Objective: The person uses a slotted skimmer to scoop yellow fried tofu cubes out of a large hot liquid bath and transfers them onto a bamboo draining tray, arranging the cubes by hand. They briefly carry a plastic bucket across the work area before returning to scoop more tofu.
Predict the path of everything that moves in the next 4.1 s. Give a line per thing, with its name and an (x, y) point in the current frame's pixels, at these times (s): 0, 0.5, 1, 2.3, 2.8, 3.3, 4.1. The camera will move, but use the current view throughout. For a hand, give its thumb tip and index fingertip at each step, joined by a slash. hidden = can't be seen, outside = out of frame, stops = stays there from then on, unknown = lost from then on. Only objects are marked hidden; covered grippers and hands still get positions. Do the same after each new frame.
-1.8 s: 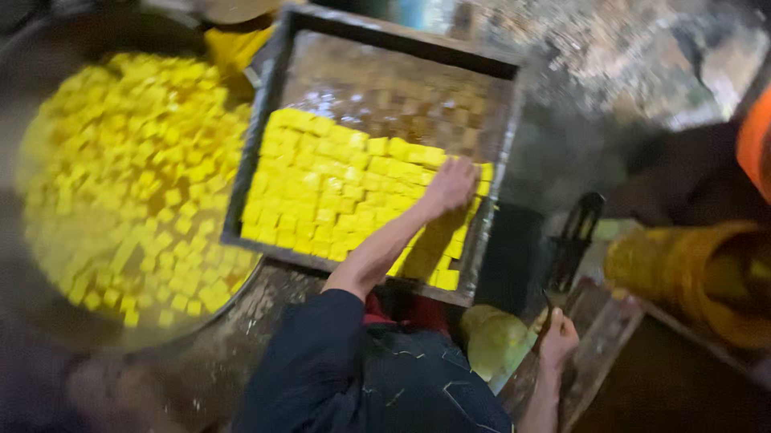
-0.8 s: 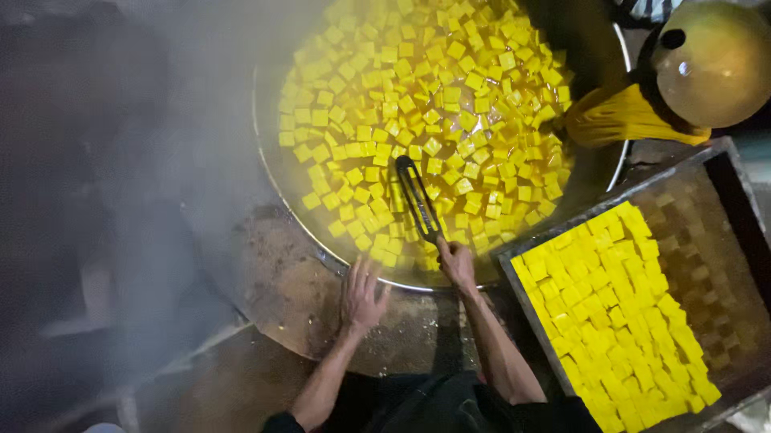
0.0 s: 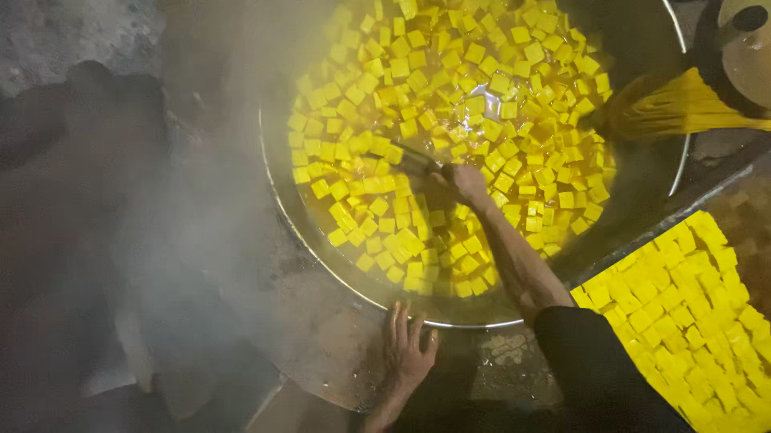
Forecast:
black slotted skimmer: (410, 159) (413, 197) (428, 185) (481, 189) (510, 170) (646, 166) (735, 252)
scoop of yellow tofu cubes: hidden (417, 201) (430, 170) (485, 174) (521, 153) (657, 146) (712, 229)
left hand: (433, 332)/(421, 313) (427, 332)/(418, 314) (424, 333)/(414, 317) (404, 325)/(395, 312) (400, 322)/(391, 310) (399, 313)/(385, 301) (518, 343)/(518, 328)
right hand: (427, 175)/(438, 174) (440, 240)/(442, 249) (429, 202)/(426, 219) (476, 210)/(478, 219) (498, 187)/(492, 197) (633, 241)/(611, 244) (730, 300)/(739, 300)

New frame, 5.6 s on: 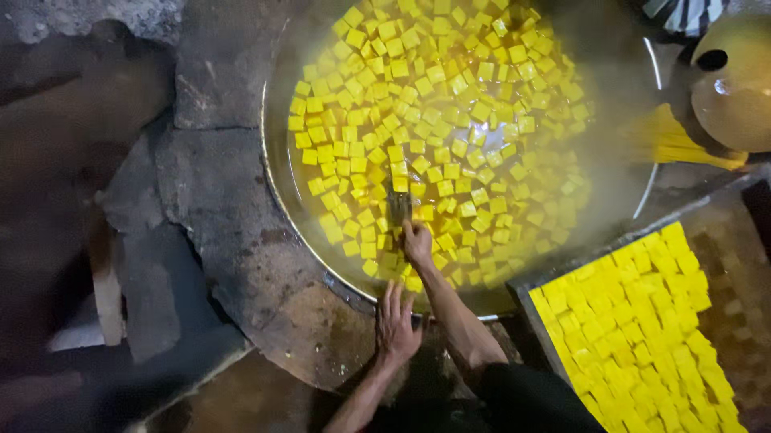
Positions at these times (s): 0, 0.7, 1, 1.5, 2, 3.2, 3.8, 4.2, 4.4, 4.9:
black slotted skimmer: (400, 192) (394, 134) (468, 151) (701, 328) (732, 374) outside (573, 236) (447, 208) (437, 182) (498, 215)
scoop of yellow tofu cubes: (399, 171) (386, 117) (471, 144) (726, 339) (709, 353) hidden hidden hidden hidden hidden
scoop of yellow tofu cubes: hidden hidden hidden hidden hidden hidden hidden hidden (420, 156) (471, 159)
left hand: (428, 316)/(411, 291) (421, 306)/(405, 286) (409, 298)/(398, 283) (424, 319)/(421, 308) (585, 328)/(592, 311) (709, 382)/(714, 378) (452, 294)/(445, 278) (400, 305)/(385, 280) (401, 312)/(386, 287) (383, 307)/(371, 287)
right hand: (402, 205)/(404, 218) (414, 180)/(420, 176) (497, 208)/(490, 215) (706, 387)/(711, 384) (721, 432)/outside outside (564, 320)/(553, 322) (451, 226)/(463, 240) (439, 200)/(453, 209) (522, 283)/(514, 286)

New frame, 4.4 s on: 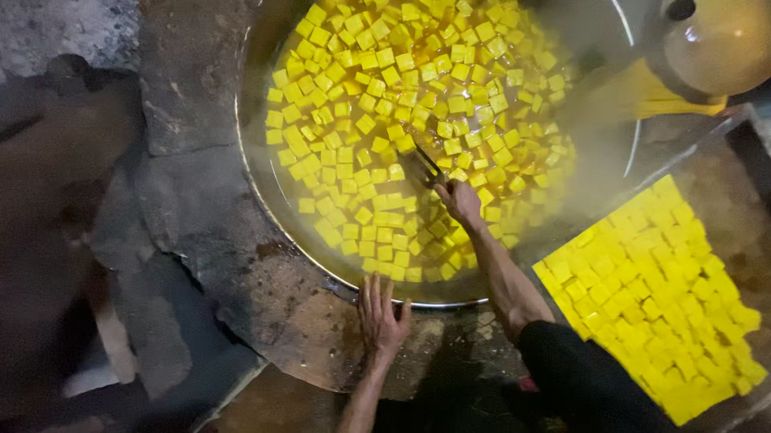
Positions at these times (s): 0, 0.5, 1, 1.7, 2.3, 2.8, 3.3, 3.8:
black slotted skimmer: (424, 162) (489, 185) outside outside outside outside outside (581, 236)
scoop of yellow tofu cubes: (402, 140) (454, 134) (757, 343) (737, 359) (737, 359) hidden hidden hidden
left hand: (408, 298)/(388, 276) (389, 296)/(374, 278) (454, 291)/(453, 278) (718, 338)/(754, 324) (730, 332)/(745, 320) (704, 345)/(715, 342) outside (419, 260)/(404, 247)
right hand: (429, 181)/(443, 187) (524, 250)/(515, 254) outside outside outside outside outside (598, 310)/(591, 306)

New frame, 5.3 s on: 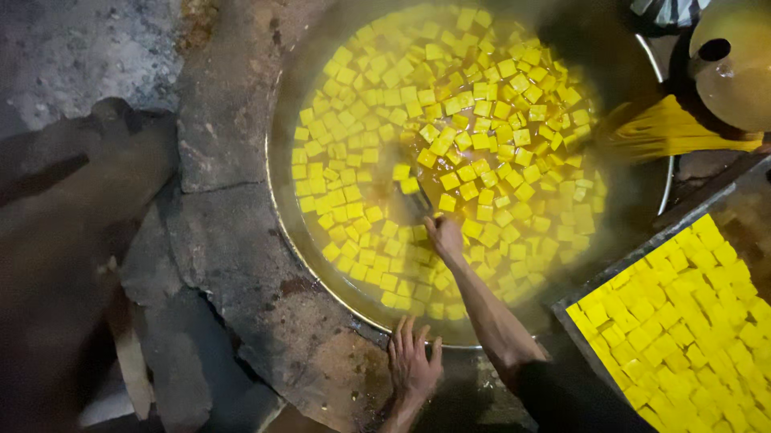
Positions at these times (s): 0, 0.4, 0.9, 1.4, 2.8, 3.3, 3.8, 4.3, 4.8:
black slotted skimmer: (416, 195) (399, 157) (474, 217) (445, 174) (738, 262) outside (450, 244) (389, 170) (430, 194)
scoop of yellow tofu cubes: (405, 179) (391, 135) (477, 223) (439, 160) (717, 249) hidden hidden hidden hidden
scoop of yellow tofu cubes: hidden hidden hidden hidden hidden hidden hidden (381, 154) (444, 211)
left hand: (437, 341)/(424, 327) (432, 348)/(419, 332) (429, 347)/(418, 330) (425, 343)/(412, 327) (595, 354)/(591, 325) (558, 334)/(551, 313) (451, 320)/(432, 300) (458, 342)/(440, 318) (456, 345)/(441, 322)
right hand: (418, 212)/(427, 224) (412, 196)/(413, 207) (481, 253)/(485, 270) (456, 201)/(464, 208) (743, 323)/(756, 310) (743, 320)/(743, 308) (468, 267)/(467, 280) (396, 189)/(402, 198) (447, 242)/(450, 248)

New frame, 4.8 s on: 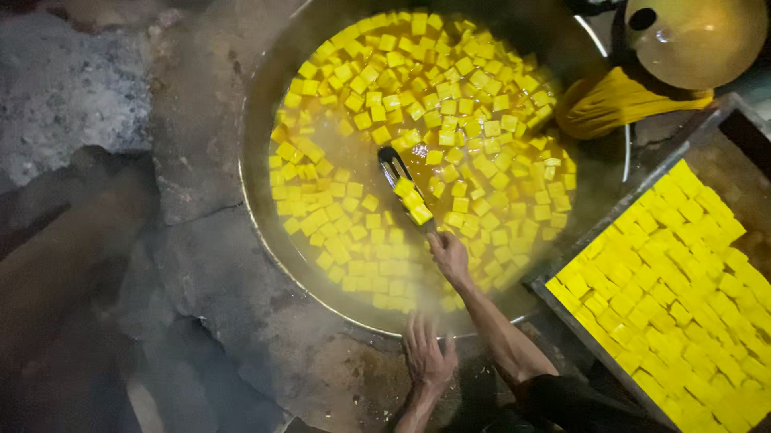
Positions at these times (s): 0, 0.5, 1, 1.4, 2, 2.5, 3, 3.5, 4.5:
black slotted skimmer: (406, 190) (439, 169) (410, 118) (446, 127) (759, 272) (751, 288) outside (735, 243) (399, 135)
scoop of yellow tofu cubes: (412, 201) (446, 174) (419, 110) (486, 127) outside outside outside hidden hidden
left hand: (449, 335)/(432, 314) (448, 337)/(431, 317) (444, 335)/(424, 312) (420, 324)/(409, 304) (508, 330)/(504, 313) (610, 322)/(614, 305) (763, 269)/outside (576, 309)/(568, 297) (441, 333)/(427, 319)
right hand: (429, 234)/(434, 240) (450, 201)/(453, 214) (419, 141)/(426, 152) (470, 184)/(464, 188) outside outside outside (715, 329)/(701, 330) (420, 186)/(419, 188)

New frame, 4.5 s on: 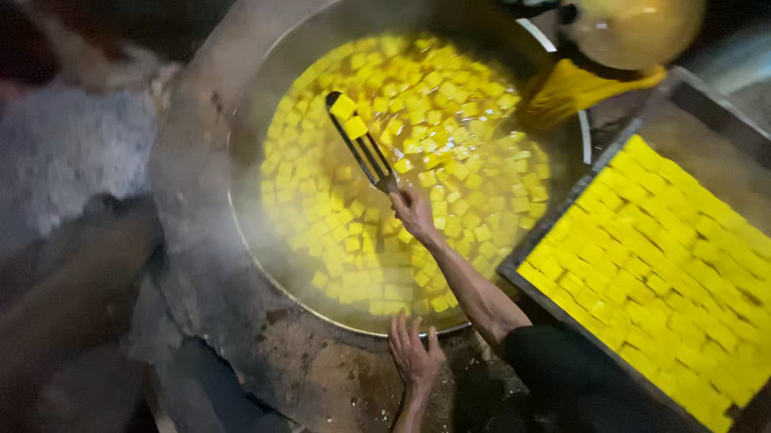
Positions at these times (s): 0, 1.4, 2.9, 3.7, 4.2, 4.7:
black slotted skimmer: (364, 147) outside (404, 171) (619, 255) outside outside
thin broken tofu scrap: hidden hidden (366, 147) (625, 220) outside hidden
left hand: (431, 328)/(416, 316) (762, 325)/outside (418, 347)/(400, 334) (410, 346)/(399, 330) (606, 405)/(606, 399) outside
right hand: (389, 190)/(391, 193) outside (418, 192)/(435, 196) (624, 353)/(626, 348) outside outside

